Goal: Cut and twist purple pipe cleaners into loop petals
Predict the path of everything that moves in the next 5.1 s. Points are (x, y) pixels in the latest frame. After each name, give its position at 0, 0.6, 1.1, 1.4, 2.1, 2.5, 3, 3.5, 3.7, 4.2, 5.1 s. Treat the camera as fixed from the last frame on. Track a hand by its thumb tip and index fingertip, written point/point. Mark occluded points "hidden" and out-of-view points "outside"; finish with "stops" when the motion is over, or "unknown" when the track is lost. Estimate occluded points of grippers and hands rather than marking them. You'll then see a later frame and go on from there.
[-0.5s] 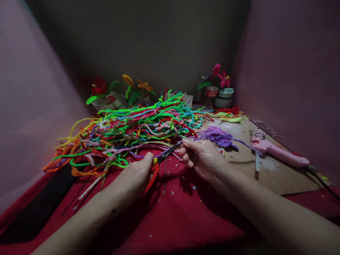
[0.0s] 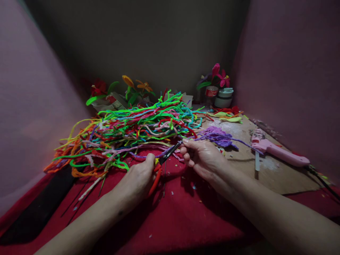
scissors with red and yellow handles: (161, 161) (161, 162) (159, 160) (151, 154) (156, 160) (157, 162) (157, 160) (158, 160) (159, 160) (160, 160) (156, 160)
purple pipe cleaner: (205, 137) (204, 138) (201, 140) (199, 139) (200, 136) (200, 138) (200, 138) (201, 139) (201, 139) (201, 138) (198, 136)
left hand: (155, 170)/(153, 171) (155, 173)/(154, 171) (154, 172)/(153, 170) (145, 164)/(143, 164) (144, 168)/(146, 171) (152, 170)/(152, 171) (145, 167)/(148, 170) (149, 169)/(152, 170) (147, 168)/(151, 170) (149, 168)/(152, 171) (145, 169)/(148, 171)
right hand: (183, 141)/(184, 146) (182, 144)/(184, 151) (180, 147)/(181, 153) (180, 142)/(183, 150) (182, 141)/(182, 152) (183, 142)/(182, 152) (182, 143)/(182, 153) (182, 144)/(182, 151) (182, 146)/(180, 152) (181, 147)/(181, 153) (182, 144)/(181, 153)

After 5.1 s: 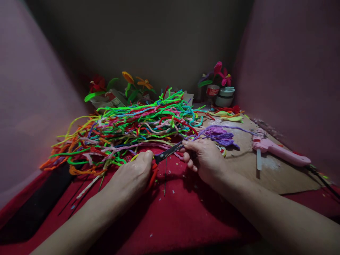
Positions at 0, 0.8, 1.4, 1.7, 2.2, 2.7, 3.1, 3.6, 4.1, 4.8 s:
scissors with red and yellow handles: (158, 158) (160, 158) (158, 161) (155, 168) (154, 166) stops
purple pipe cleaner: (200, 134) (200, 133) (200, 134) (198, 134) (204, 136) (190, 135) (175, 140) (180, 135) (169, 145) (163, 145)
left hand: (146, 167)/(149, 169) (149, 167)/(151, 170) (147, 167)/(146, 170) (146, 172)/(144, 171) (168, 168)/(165, 179) (146, 156)/(143, 166) (155, 152)/(157, 136) (168, 137)/(173, 144) (177, 151)/(182, 153) (164, 140)/(165, 146)
right hand: (184, 142)/(183, 151) (184, 142)/(184, 152) (184, 139)/(184, 148) (181, 138)/(183, 147) (172, 151)/(175, 160) (197, 122)/(193, 126) (188, 128)/(184, 131) (173, 143)/(173, 154) (171, 168)/(165, 173) (171, 156)/(162, 158)

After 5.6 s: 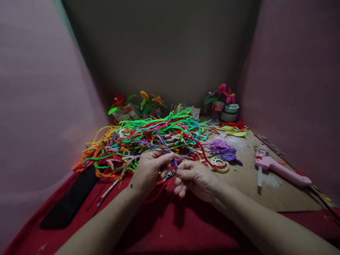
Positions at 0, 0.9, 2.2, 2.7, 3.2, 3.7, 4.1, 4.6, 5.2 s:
left hand: (175, 153)/(170, 163) (177, 155)/(176, 164) (179, 157)/(176, 163) (180, 161)/(177, 169) (178, 159)/(178, 163) (177, 165)/(183, 162) (178, 172)/(176, 177) (178, 166)/(177, 166) (179, 168)/(177, 171)
right hand: (176, 173)/(179, 174) (179, 166)/(174, 172) (178, 166)/(180, 170) (181, 165)/(182, 167) (181, 164)/(183, 169) (182, 165)/(184, 168) (182, 173)/(184, 178) (185, 166)/(186, 174) (182, 171)/(179, 177)

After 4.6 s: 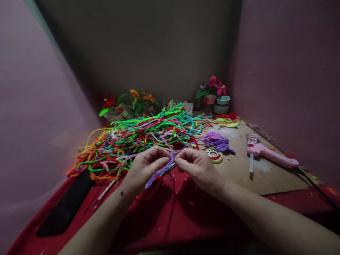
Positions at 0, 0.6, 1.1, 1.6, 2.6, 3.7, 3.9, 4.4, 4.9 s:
purple pipe cleaner: (169, 162) (170, 155) (169, 158) (173, 172) (169, 171) (170, 171) (170, 174) (171, 180) (178, 162)
left hand: (170, 161)/(170, 161) (172, 162)/(170, 166) (168, 156)/(164, 164) (171, 164)/(166, 172) (171, 160)/(167, 168) (171, 164)/(167, 171) (170, 163)/(168, 170) (174, 162)/(171, 165) (180, 166)/(178, 168)
right hand: (177, 161)/(178, 167) (174, 166)/(172, 171) (173, 162)/(175, 168) (174, 163)/(168, 161) (169, 169)/(175, 181) (170, 181)/(172, 188) (167, 180)/(171, 185) (168, 174)/(172, 178) (176, 156)/(175, 157)

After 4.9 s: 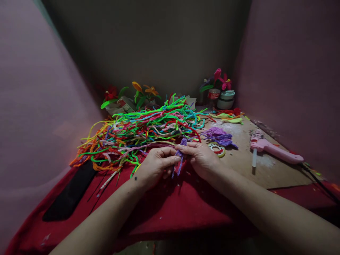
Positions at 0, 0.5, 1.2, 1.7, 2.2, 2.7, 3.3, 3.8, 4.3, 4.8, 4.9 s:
purple pipe cleaner: (180, 154) (183, 150) (179, 147) (180, 147) (180, 148) (180, 148) (183, 148) (181, 152) (178, 152) (173, 142) (174, 141)
left hand: (182, 159)/(179, 161) (180, 161)/(180, 153) (175, 154)/(175, 153) (176, 152)/(177, 157) (177, 152)/(174, 159) (180, 158)/(175, 154) (178, 163)/(175, 164) (181, 157)/(178, 162) (177, 154)/(176, 157) (174, 153)/(171, 154) (174, 154)/(171, 155)
right hand: (178, 148)/(177, 149) (184, 141)/(185, 142) (179, 150)/(179, 154) (178, 151)/(179, 153) (178, 153)/(178, 155) (179, 150)/(177, 152) (183, 148)/(184, 149) (181, 148)/(178, 150) (181, 145)/(177, 148) (177, 151)/(180, 154) (179, 148)/(182, 152)

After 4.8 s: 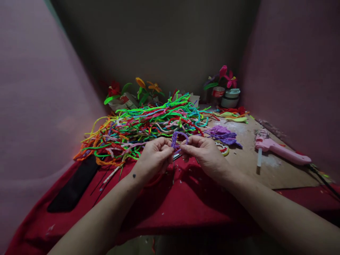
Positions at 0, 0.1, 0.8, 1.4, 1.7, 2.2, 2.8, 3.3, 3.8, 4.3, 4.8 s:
purple pipe cleaner: (177, 138) (178, 138) (179, 141) (183, 146) (183, 152) (185, 152) (179, 142) (177, 148) (179, 156) stops
left hand: (177, 150)/(174, 151) (177, 150)/(174, 152) (179, 153)/(179, 150) (182, 151)/(182, 152) (183, 157)/(181, 157) (175, 159)/(173, 163) (182, 152)/(181, 157) (177, 145)/(178, 143) (180, 150)/(179, 151) (175, 152)/(174, 158) (178, 151)/(177, 155)
right hand: (181, 147)/(183, 151) (183, 144)/(186, 148) (181, 150)/(181, 153) (184, 142)/(182, 140) (183, 145)/(180, 149) (185, 142)/(184, 148) (180, 149)/(181, 150) (181, 153)/(181, 154) (183, 155)/(178, 157) (181, 160)/(182, 166) (178, 162)/(181, 166)

